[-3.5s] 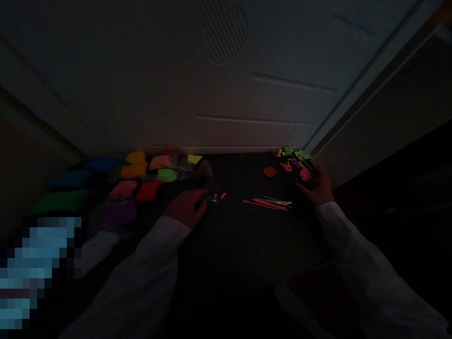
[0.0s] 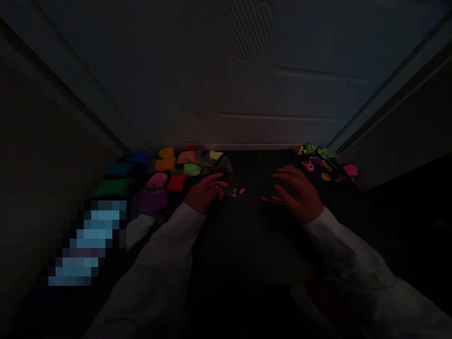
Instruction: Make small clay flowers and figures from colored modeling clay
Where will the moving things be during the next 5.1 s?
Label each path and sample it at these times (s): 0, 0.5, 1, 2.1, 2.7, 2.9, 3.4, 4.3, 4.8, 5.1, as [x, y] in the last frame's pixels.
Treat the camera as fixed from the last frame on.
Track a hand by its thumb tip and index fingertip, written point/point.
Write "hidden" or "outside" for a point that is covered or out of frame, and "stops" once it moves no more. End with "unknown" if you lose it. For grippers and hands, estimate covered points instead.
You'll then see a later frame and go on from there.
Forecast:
small clear plastic bag of metal parts: [234, 187] [233, 192] [236, 190] [238, 181] [234, 181] [236, 184] [240, 200] [240, 204] [237, 194] [236, 200]
left hand: [221, 188]/[223, 175] [239, 199]/[235, 180] [227, 198]/[230, 189] [235, 197]/[233, 193] [234, 197]/[234, 192] [228, 195]/[229, 186] [248, 216]/[244, 183] [249, 216]/[248, 191] [238, 200]/[241, 187] [232, 187]/[248, 196]
right hand: [278, 189]/[274, 177] [241, 206]/[234, 195] [257, 185]/[254, 182] [241, 198]/[237, 191] [242, 193]/[236, 192] [243, 193]/[240, 195] [248, 200]/[248, 204] [247, 204]/[252, 207] [266, 188]/[260, 183] [258, 187]/[258, 184]

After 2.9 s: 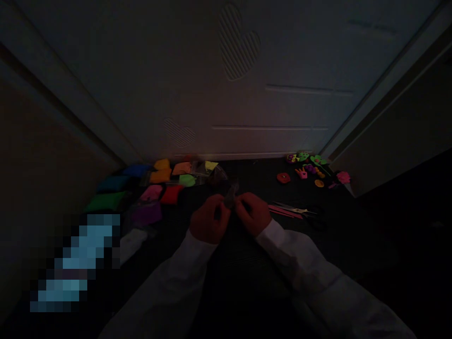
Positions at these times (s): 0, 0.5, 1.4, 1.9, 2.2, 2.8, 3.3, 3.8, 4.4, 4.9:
small clear plastic bag of metal parts: [232, 194] [236, 210] [236, 214] [233, 204] [231, 210] [229, 229] [224, 226] [227, 228] [228, 229] [231, 225]
left hand: [222, 206]/[223, 197] [242, 227]/[238, 194] [244, 227]/[242, 202] [232, 211]/[235, 197] [226, 199]/[242, 206] [235, 209]/[247, 226] [224, 206]/[241, 218] [230, 209]/[244, 224] [231, 210]/[245, 221] [231, 213]/[239, 228]
right hand: [237, 203]/[234, 206] [242, 210]/[242, 215] [241, 215]/[247, 217] [259, 198]/[253, 193] [252, 197]/[252, 194] [238, 222]/[236, 220] [238, 227]/[228, 215] [235, 228]/[227, 219] [233, 230]/[228, 226] [231, 237]/[224, 233]

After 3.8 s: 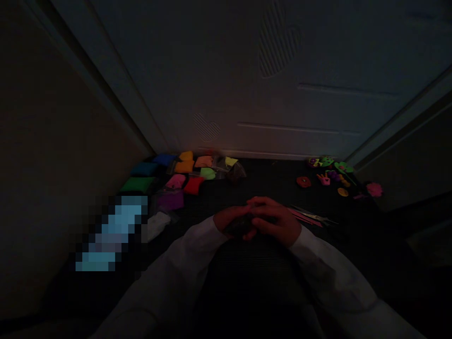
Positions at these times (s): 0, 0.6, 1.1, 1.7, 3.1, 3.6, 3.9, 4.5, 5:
small clear plastic bag of metal parts: [243, 223] [244, 225] [248, 222] [243, 228] [255, 198] [252, 195] [252, 198] [254, 191] [254, 191]
left hand: [251, 205]/[263, 221] [253, 206]/[264, 219] [251, 209]/[258, 225] [254, 215]/[260, 225] [250, 196]/[252, 198] [245, 190]/[247, 192] [247, 193]/[251, 195] [253, 204]/[251, 196] [256, 205]/[250, 196]
right hand: [255, 224]/[247, 214] [253, 226]/[248, 221] [251, 232]/[244, 227] [249, 235]/[243, 238] [255, 209]/[247, 196] [253, 211]/[249, 198] [253, 211]/[247, 204] [268, 194]/[270, 188] [267, 194]/[265, 195]

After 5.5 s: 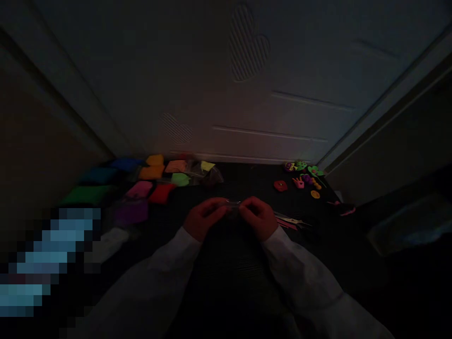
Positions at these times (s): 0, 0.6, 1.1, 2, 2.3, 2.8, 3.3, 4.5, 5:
small clear plastic bag of metal parts: [234, 209] [232, 220] [232, 216] [230, 215] [230, 215] [228, 210] [225, 211] [218, 223] [216, 187]
left hand: [227, 208]/[227, 202] [230, 214]/[229, 213] [229, 213]/[228, 213] [224, 208]/[225, 207] [223, 207]/[223, 208] [221, 206]/[221, 206] [221, 207]/[221, 206] [211, 201]/[213, 205] [207, 198]/[204, 192]
right hand: [240, 208]/[241, 212] [234, 213]/[234, 213] [234, 213]/[234, 213] [237, 207]/[237, 209] [235, 206]/[237, 208] [233, 205]/[233, 207] [230, 207]/[230, 205] [230, 214]/[228, 215] [237, 203]/[235, 197]

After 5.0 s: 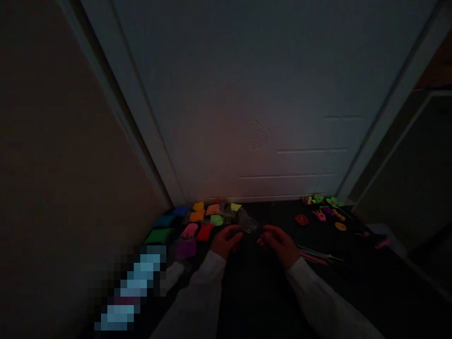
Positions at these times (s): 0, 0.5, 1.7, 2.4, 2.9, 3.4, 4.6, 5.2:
pink and black clay figure: [375, 240] [375, 240] [375, 240] [376, 236] [358, 210] [302, 196] stops
small clear plastic bag of metal parts: [246, 223] [218, 206] stops
left hand: [241, 232]/[237, 228] [230, 220]/[229, 216] [241, 233]/[242, 232] stops
right hand: [266, 235]/[263, 230] [261, 249]/[257, 245] [388, 246]/[391, 228] [379, 241]/[380, 227] [359, 210]/[356, 202] [299, 195]/[299, 191] [301, 194]/[303, 190] [302, 193]/[303, 190]

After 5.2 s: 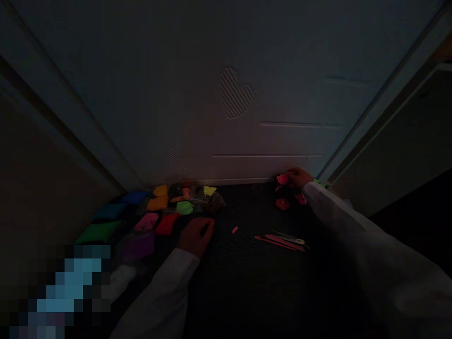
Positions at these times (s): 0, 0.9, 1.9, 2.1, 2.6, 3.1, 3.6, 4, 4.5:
pink and black clay figure: [281, 181] [281, 183] [280, 181] [272, 194] [248, 226] [249, 230] [250, 230] [258, 223] [274, 211]
left hand: [213, 225]/[214, 222] [212, 225]/[213, 222] [213, 223]/[214, 220] [220, 225]/[222, 219] [237, 238]/[230, 220] [238, 237]/[234, 223] [240, 239]/[235, 225] [235, 233]/[232, 224] [233, 232]/[231, 224]
right hand: [285, 175]/[286, 172] [281, 177]/[282, 178] [280, 176]/[282, 175] [272, 187]/[270, 184] [252, 220]/[253, 214] [252, 223]/[249, 216] [251, 222]/[248, 217] [259, 214]/[256, 209] [274, 202]/[274, 200]

